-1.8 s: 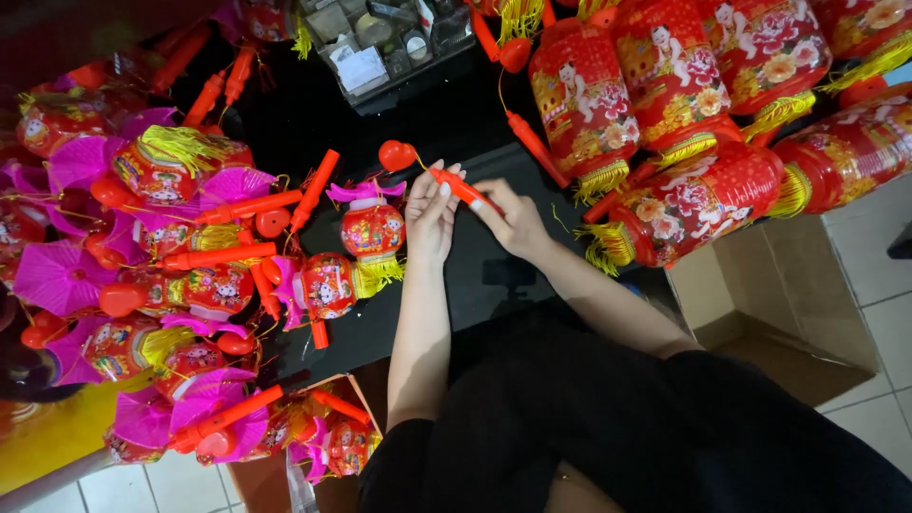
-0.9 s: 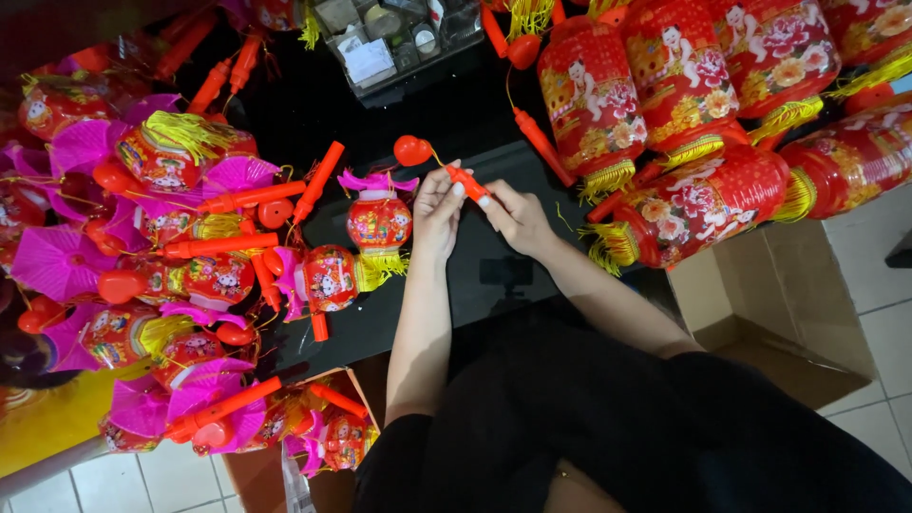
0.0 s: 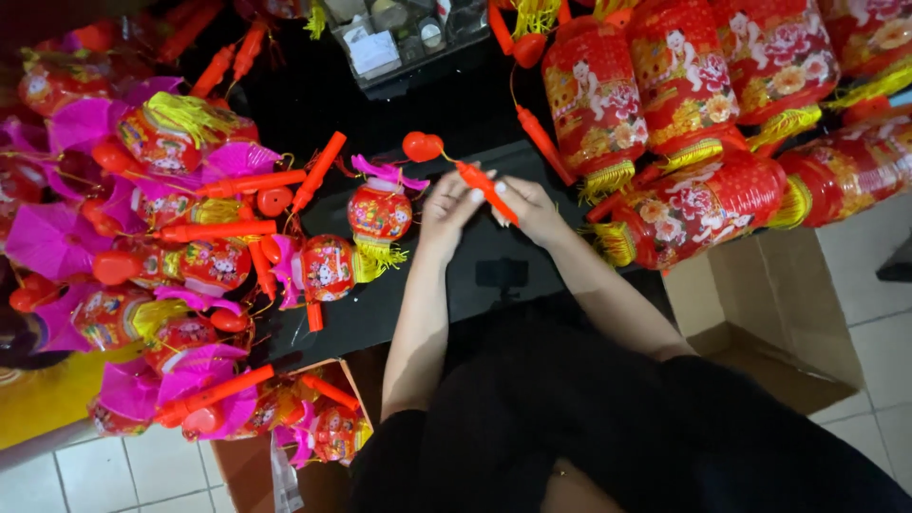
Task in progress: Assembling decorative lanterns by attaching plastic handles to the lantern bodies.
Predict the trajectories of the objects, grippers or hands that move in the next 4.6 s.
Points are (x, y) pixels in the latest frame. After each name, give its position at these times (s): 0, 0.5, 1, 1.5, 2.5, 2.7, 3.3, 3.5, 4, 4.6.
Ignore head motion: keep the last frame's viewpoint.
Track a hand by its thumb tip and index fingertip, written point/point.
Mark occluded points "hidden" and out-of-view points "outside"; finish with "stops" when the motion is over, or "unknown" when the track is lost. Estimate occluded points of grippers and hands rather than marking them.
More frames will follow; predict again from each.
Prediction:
small red lantern with pink roof and yellow tassel: (379, 211) (400, 192) (430, 195) (435, 196) (431, 195) (431, 196) (436, 197) (437, 196) (442, 198) (433, 202)
red plastic lantern handle: (487, 192) (502, 189) (513, 175) (505, 179) (504, 181) (503, 184) (501, 184) (500, 183) (505, 181) (512, 197)
left hand: (481, 192)/(474, 167) (421, 197)/(367, 157) (400, 191)/(422, 181) (408, 203)/(418, 179) (404, 206)/(417, 181) (404, 206)/(415, 179) (409, 208)/(415, 179) (412, 208)/(416, 178) (417, 211)/(422, 179) (382, 203)/(433, 186)
right hand: (496, 183)/(492, 210) (504, 187)/(489, 180) (513, 166)/(499, 167) (506, 167)/(491, 175) (503, 170)/(489, 177) (498, 173)/(486, 179) (498, 168)/(486, 180) (503, 165)/(480, 183) (507, 164)/(487, 181) (519, 175)/(492, 191)

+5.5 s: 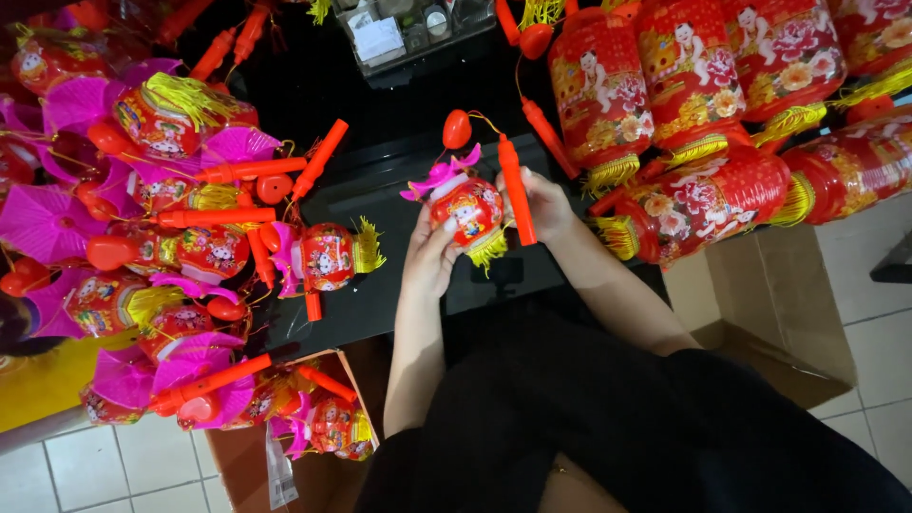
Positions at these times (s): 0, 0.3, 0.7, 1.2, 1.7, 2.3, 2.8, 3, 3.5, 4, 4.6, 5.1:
small red lantern with pink roof and yellow tassel: (465, 208) (459, 220) (449, 222) (433, 253) (446, 265) (441, 241) (416, 197) (415, 196) (408, 211) (406, 199) (351, 180) (351, 180)
red plastic lantern handle: (516, 190) (508, 194) (513, 200) (506, 209) (513, 220) (530, 221) (520, 178) (528, 187) (529, 182) (508, 176) (490, 181) (488, 188)
left hand: (453, 220)/(443, 189) (469, 245)/(447, 198) (469, 266)/(436, 197) (434, 265)/(425, 227) (458, 277)/(459, 286) (444, 261)/(453, 210) (400, 203)/(472, 192) (401, 201)/(475, 189) (467, 226)/(414, 201) (457, 210)/(374, 180) (470, 176)/(481, 148) (479, 183)/(484, 160)
right hand: (524, 167)/(496, 186) (506, 179)/(488, 181) (495, 221)/(489, 207) (532, 266)/(510, 262) (523, 262)/(510, 281) (532, 230)/(516, 213) (547, 164)/(518, 162) (543, 161)/(507, 165) (537, 162)/(501, 149) (508, 182)/(502, 155) (493, 197)/(487, 192) (492, 195)/(489, 205)

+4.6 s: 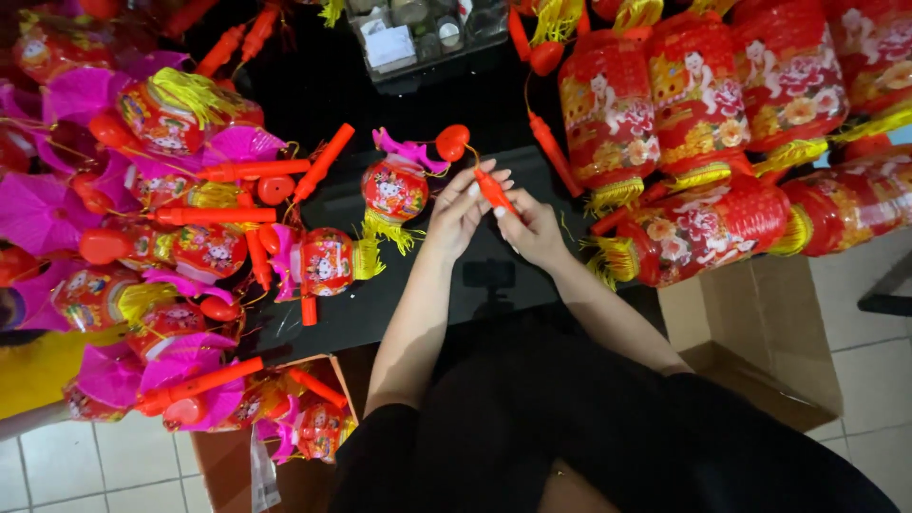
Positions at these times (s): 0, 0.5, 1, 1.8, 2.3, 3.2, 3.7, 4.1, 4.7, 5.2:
red plastic lantern handle: (496, 194) (493, 200) (487, 202) (493, 195) (488, 195) (488, 192) (493, 189) (488, 190) (466, 215) (451, 214)
left hand: (477, 187)/(489, 160) (485, 195)/(491, 172) (470, 190)/(472, 172) (463, 184)/(460, 165) (456, 179)/(455, 169) (454, 175)/(453, 168) (457, 174)/(470, 160) (451, 173)/(463, 163) (435, 169)/(456, 171) (436, 171)/(457, 171)
right hand: (497, 209)/(492, 204) (497, 208)/(494, 218) (492, 218)/(489, 219) (514, 201)/(514, 215) (509, 207)/(516, 208) (508, 203)/(508, 194) (506, 203)/(517, 186) (506, 200)/(507, 192) (470, 236)/(463, 232) (434, 233)/(432, 223)

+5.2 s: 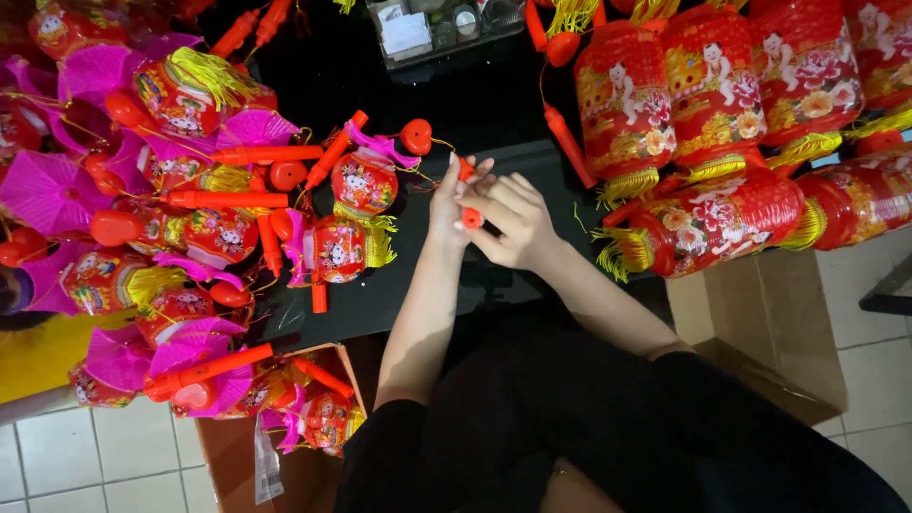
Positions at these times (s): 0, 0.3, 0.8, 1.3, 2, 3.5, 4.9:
red plastic lantern handle: (469, 200) (523, 202) (503, 210) (510, 130) (523, 192) (494, 185) (497, 180)
small blue and white battery: hidden (471, 214) (486, 207) (495, 172) (510, 119) stops
right hand: (457, 214)/(455, 204) (519, 201)/(517, 189) (489, 219)/(498, 209) (500, 130)/(512, 124) (506, 208)/(510, 179) (503, 203)/(506, 188) (505, 199)/(514, 183)

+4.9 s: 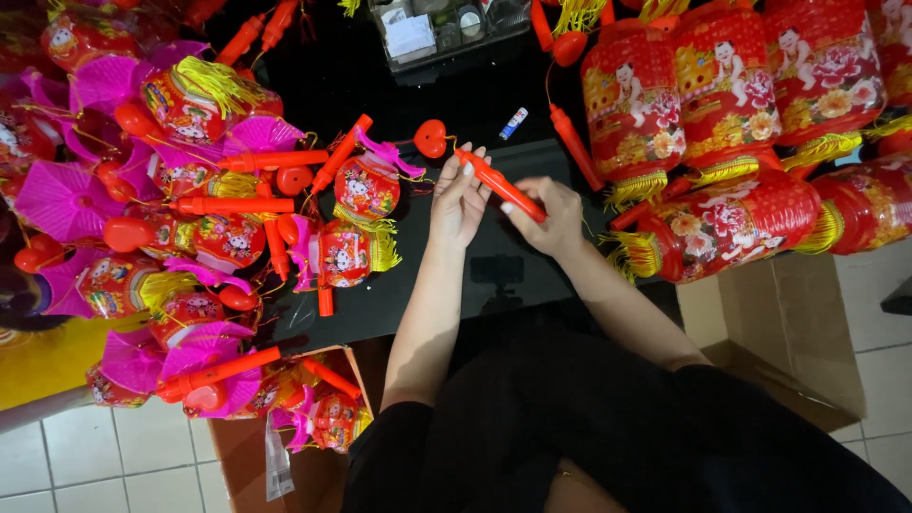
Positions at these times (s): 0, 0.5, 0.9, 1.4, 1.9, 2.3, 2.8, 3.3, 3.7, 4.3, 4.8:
left hand: (471, 166)/(468, 147) (472, 167)/(469, 148) (474, 166)/(471, 148) (477, 167)/(473, 147) (480, 168)/(473, 155) (481, 168)/(477, 149) (482, 169)/(479, 146) (481, 171)/(476, 150) (478, 167)/(473, 150) (481, 170)/(477, 157) (491, 180)/(485, 149)
right hand: (507, 204)/(517, 188) (515, 200)/(518, 192) (514, 198)/(518, 189) (506, 195)/(518, 183) (508, 194)/(520, 185) (512, 192)/(518, 186) (515, 191)/(516, 187) (512, 191)/(516, 188) (511, 191)/(516, 186) (517, 189)/(517, 188) (531, 183)/(523, 208)

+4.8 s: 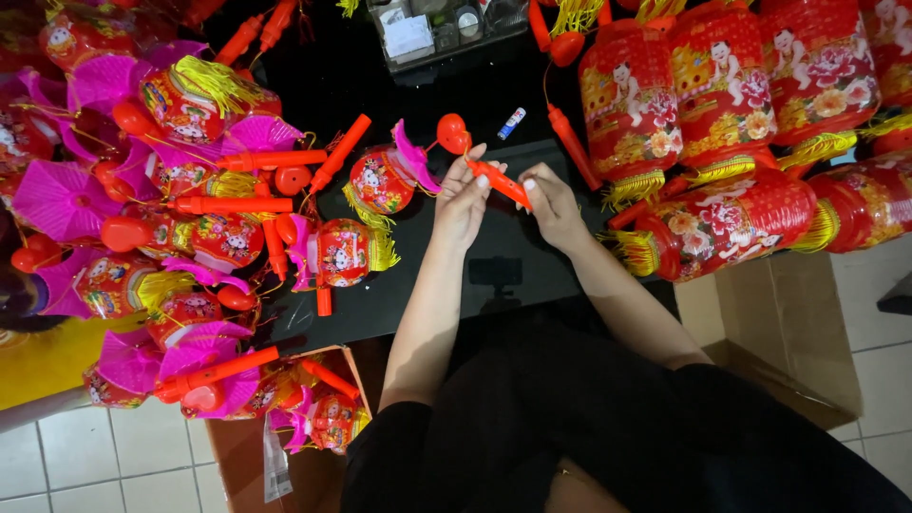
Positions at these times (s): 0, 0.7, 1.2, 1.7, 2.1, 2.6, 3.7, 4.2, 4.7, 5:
small red lantern with pink roof and yellow tassel: (385, 180) (513, 184) (509, 255) (474, 228) (471, 232) (351, 372) (272, 442) stops
red plastic lantern handle: (500, 182) (569, 168) (563, 161) (531, 191) (525, 196) (408, 298) hidden hidden hidden hidden
small red lantern with pink roof and yellow tassel: (341, 252) (341, 252) (341, 252) (341, 252) (341, 252) hidden hidden (341, 269) (404, 231) (517, 154)
red plastic lantern handle: (341, 152) (341, 152) (341, 152) (341, 152) (341, 152) hidden hidden hidden (336, 241) (413, 211)
left hand: (488, 178)/(482, 147) (526, 263)/(547, 224) (514, 268)/(509, 194) (456, 203)/(467, 193) (456, 208)/(461, 192) (387, 391)/(321, 326) (304, 392)/(228, 447) (327, 339)/(252, 380) (389, 252)/(280, 271) (423, 216)/(425, 207)
right hand: (528, 181)/(520, 206) (566, 208)/(551, 177) (584, 168)/(547, 181) (545, 187)/(519, 211) (533, 180)/(510, 203) (411, 301)/(409, 309) (310, 400)/(305, 389) (355, 278)/(348, 233) (456, 238)/(448, 169) (567, 186)/(563, 151)

